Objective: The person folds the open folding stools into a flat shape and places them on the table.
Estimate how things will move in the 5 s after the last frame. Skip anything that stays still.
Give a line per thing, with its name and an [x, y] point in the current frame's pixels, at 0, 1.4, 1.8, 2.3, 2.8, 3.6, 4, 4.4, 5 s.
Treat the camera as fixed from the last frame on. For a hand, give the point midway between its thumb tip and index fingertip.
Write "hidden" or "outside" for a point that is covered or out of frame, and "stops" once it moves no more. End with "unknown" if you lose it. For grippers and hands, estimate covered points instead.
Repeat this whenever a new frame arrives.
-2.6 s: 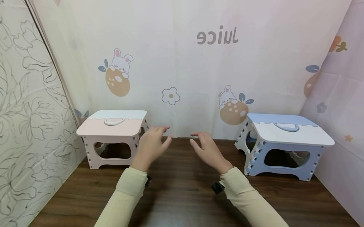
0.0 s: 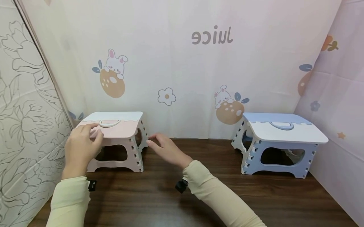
left hand: [101, 128] [79, 130] [82, 133] [84, 132] [85, 132] [85, 133] [85, 133] [86, 133] [90, 132]
right hand: [152, 139] [142, 137] [139, 133] [138, 134] [136, 133] [134, 134] [134, 134] [134, 134] [138, 134]

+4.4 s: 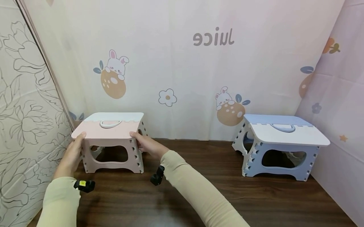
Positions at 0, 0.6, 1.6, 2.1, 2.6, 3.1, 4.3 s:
pink and white folding stool: [109, 139] [112, 139] [119, 140] [123, 140] [128, 140] [132, 140] [140, 140]
left hand: [86, 133] [91, 132] [98, 132] [101, 131] [108, 131] [112, 131] [121, 131]
right hand: [135, 135] [138, 135] [145, 135] [149, 135] [155, 136] [158, 137] [168, 137]

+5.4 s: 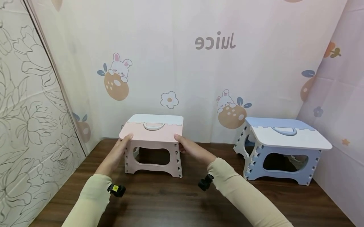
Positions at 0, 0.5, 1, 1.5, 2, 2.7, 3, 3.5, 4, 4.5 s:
pink and white folding stool: [152, 142] [157, 142] [162, 143] [167, 143] [171, 143] [177, 144] [179, 144] [182, 144] stops
left hand: [133, 133] [138, 134] [143, 134] unknown
right hand: [179, 137] [184, 137] [190, 137] [195, 137] [201, 137] [207, 138] [209, 138] [214, 138] [216, 138] [217, 137]

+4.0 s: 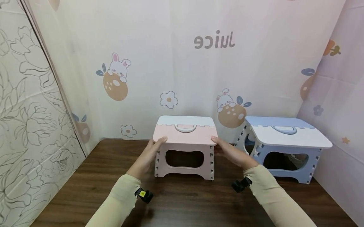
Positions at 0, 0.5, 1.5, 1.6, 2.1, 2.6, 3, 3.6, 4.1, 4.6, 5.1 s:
left hand: [167, 137] [166, 136] [165, 147] [166, 148] [167, 154] [167, 157] [168, 157] [169, 160] stops
right hand: [216, 138] [217, 136] [217, 147] [217, 149] [216, 155] [214, 159] [212, 160] stops

